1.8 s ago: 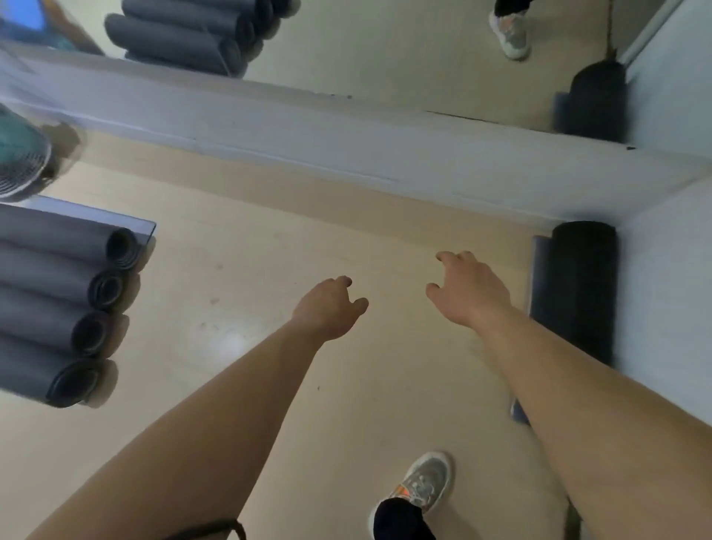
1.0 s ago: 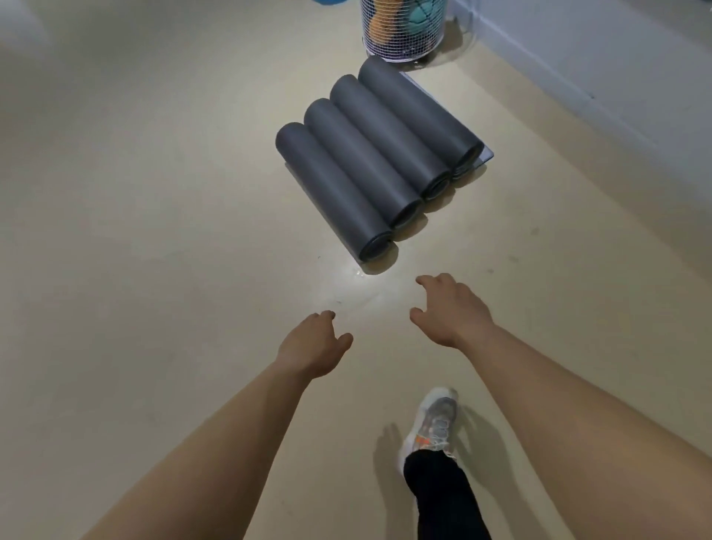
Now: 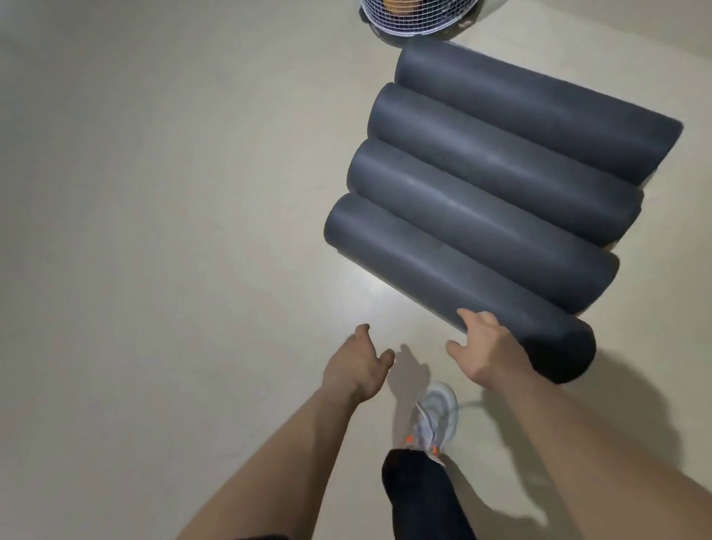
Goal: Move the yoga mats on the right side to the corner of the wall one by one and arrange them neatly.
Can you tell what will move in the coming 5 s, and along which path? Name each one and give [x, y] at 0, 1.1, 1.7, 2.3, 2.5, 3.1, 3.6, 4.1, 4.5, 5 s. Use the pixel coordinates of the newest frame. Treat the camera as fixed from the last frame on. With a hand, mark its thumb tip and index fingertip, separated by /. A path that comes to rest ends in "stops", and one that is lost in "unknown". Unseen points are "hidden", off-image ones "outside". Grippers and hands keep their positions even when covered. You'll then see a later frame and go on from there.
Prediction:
rolled dark gray yoga mat: [456, 285] [429, 269] [440, 275] [435, 278] [433, 276] [433, 271] [423, 272] [356, 304] [352, 268] outside
left hand: [388, 346]/[363, 321] [423, 278]/[426, 251] [374, 220]/[331, 205] [368, 221]/[323, 208] [370, 219]/[319, 209] [389, 254]/[388, 276] [396, 255]/[398, 271] [341, 286]/[343, 295] [349, 243]/[341, 247] unknown
right hand: [450, 339]/[463, 307] [514, 340]/[558, 349] [552, 332]/[581, 367] [549, 337]/[564, 367] [530, 322]/[564, 331] [412, 278]/[451, 246] [403, 278]/[440, 251] [335, 315]/[372, 279] [324, 284]/[377, 251] outside

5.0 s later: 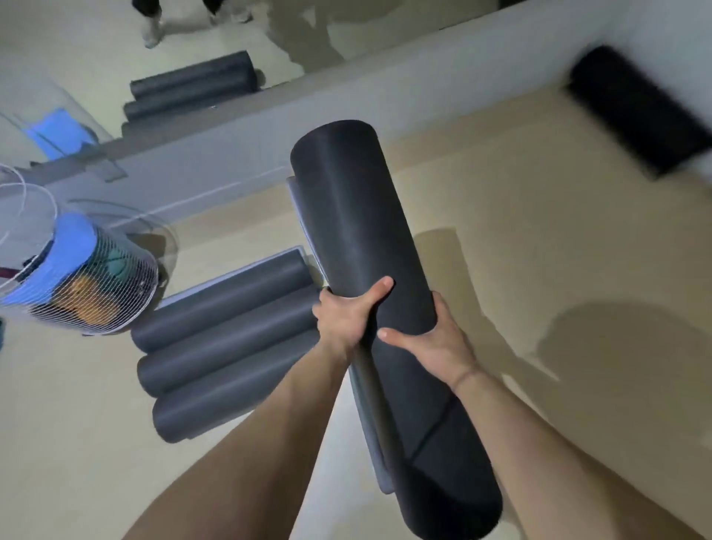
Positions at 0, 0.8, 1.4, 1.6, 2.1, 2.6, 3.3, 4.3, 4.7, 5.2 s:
rolled dark gray yoga mat: [384, 312] [672, 92] [642, 82] [628, 90] [622, 97] [634, 84] [634, 84] hidden hidden hidden
left hand: [393, 273]/[349, 281] [701, 50]/[618, 100] [649, 57]/[607, 93] [637, 63]/[598, 98] [626, 78]/[597, 107] [610, 83]/[583, 91] [610, 79]/[579, 90] [398, 398]/[374, 409] [292, 437]/[278, 445] [196, 406]/[171, 417]
right hand: [378, 334]/[414, 291] [675, 92]/[678, 104] [641, 82]/[648, 88] [625, 93]/[636, 92] [618, 97]/[629, 85] [654, 71]/[657, 62] [639, 57]/[621, 54] [407, 329]/[393, 317] [310, 376]/[306, 362] [222, 398]/[218, 380]

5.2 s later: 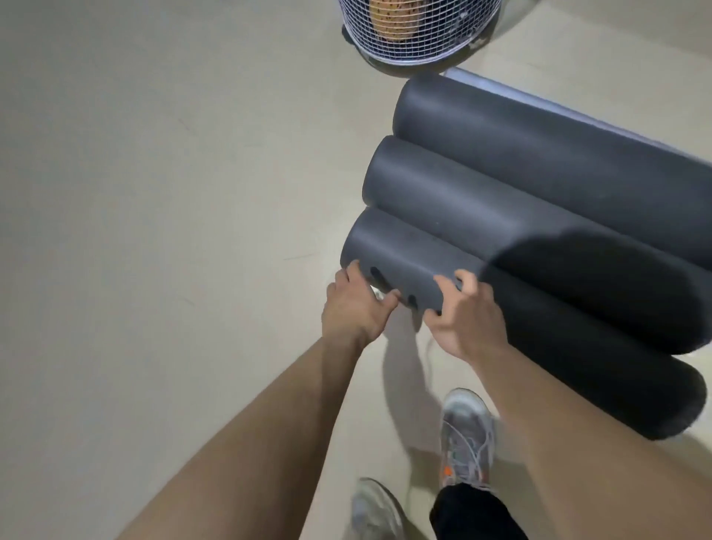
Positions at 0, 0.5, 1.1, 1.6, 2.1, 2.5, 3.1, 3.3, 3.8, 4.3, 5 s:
rolled dark gray yoga mat: [517, 323] [505, 315] [473, 294] [485, 304] [479, 307] [486, 315] [417, 331] [421, 332] [415, 349] outside hidden
left hand: [395, 287]/[354, 259] [393, 256]/[363, 215] [465, 292]/[450, 258] [399, 243]/[348, 233] [403, 246]/[335, 236] [448, 276]/[391, 298] [366, 324]/[390, 341] [371, 327]/[390, 340] [403, 347]/[406, 356] outside unknown
right hand: [429, 308]/[439, 273] [409, 299]/[437, 259] [618, 387]/[690, 409] [629, 368]/[695, 411] [631, 365]/[679, 407] [505, 315]/[554, 302] [417, 362]/[444, 333] [418, 357]/[440, 332] [420, 381]/[445, 338] outside unknown

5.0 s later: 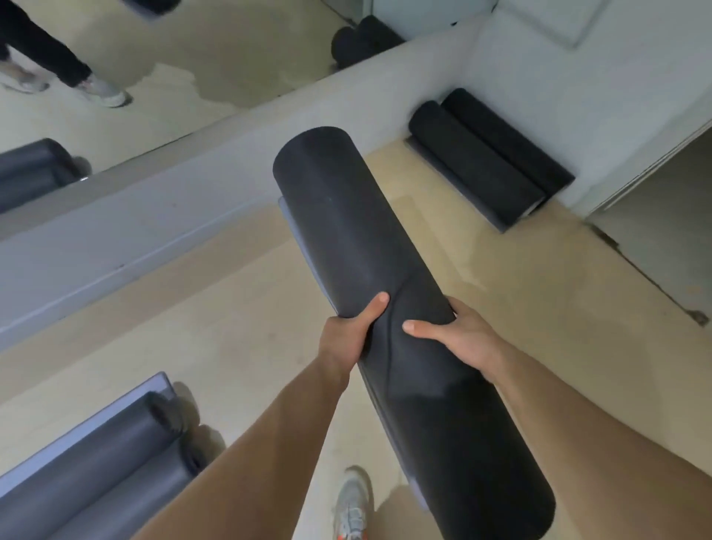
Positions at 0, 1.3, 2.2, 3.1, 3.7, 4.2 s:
rolled dark gray yoga mat: [400, 323] [436, 182] [441, 173] [442, 174] [442, 174] hidden
left hand: [391, 295]/[380, 308] [435, 168]/[427, 184] [443, 163]/[429, 179] [435, 161]/[412, 168] [398, 348]/[371, 366] outside
right hand: [403, 322]/[420, 300] [443, 177]/[454, 169] [455, 188]/[457, 161] [456, 139]/[443, 128] [403, 287]/[377, 276] [292, 485]/[255, 475]

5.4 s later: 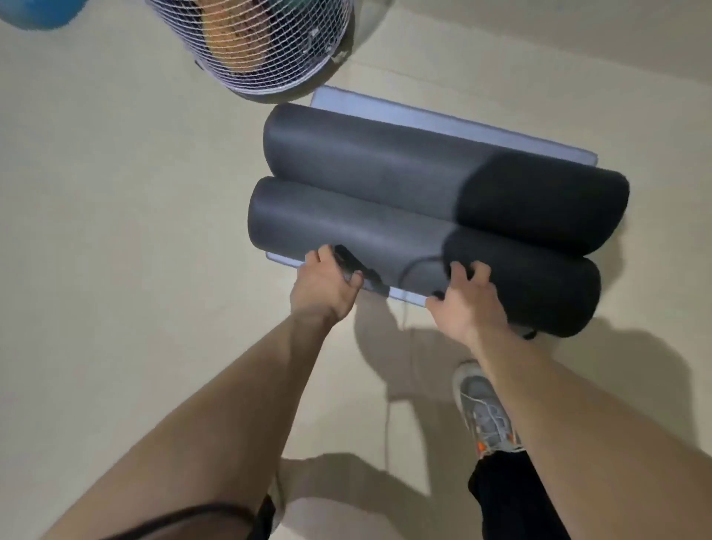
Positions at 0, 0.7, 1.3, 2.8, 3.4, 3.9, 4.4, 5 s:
rolled dark gray yoga mat: [421, 254] [415, 248] [420, 243] [384, 278] [373, 278] [345, 293] [384, 332] outside
left hand: [355, 272]/[333, 258] [314, 208]/[268, 195] [310, 200]/[257, 195] [307, 280]/[270, 214] [313, 296]/[314, 302] [301, 295]/[297, 304] [340, 366]/[295, 325] unknown
right hand: [434, 295]/[456, 269] [550, 294]/[601, 306] [541, 280]/[604, 308] [358, 327]/[403, 288] [346, 327]/[376, 278] [318, 342]/[345, 295] [347, 505]/[445, 362] unknown

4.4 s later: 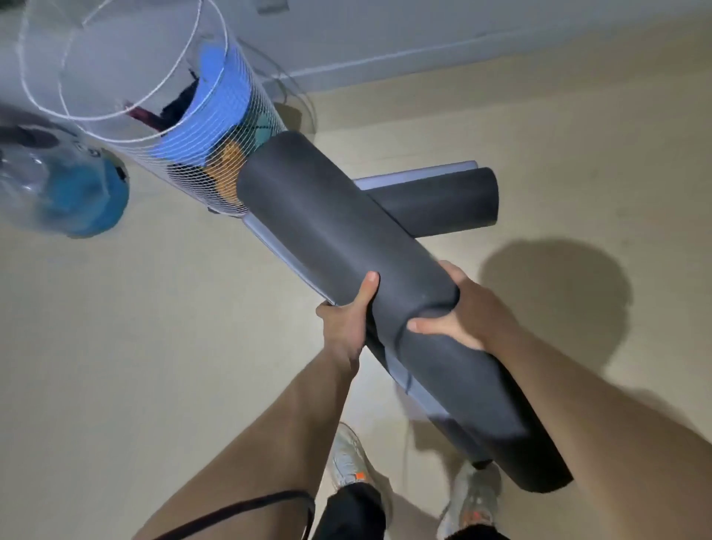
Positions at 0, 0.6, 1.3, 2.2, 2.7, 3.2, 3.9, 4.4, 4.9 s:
rolled dark gray yoga mat: [398, 301] [711, 231] outside outside outside outside outside outside hidden
left hand: [377, 273]/[347, 296] outside outside outside outside outside outside outside outside/[660, 301]
right hand: [407, 326]/[423, 262] outside outside outside outside outside outside outside outside/[706, 151]

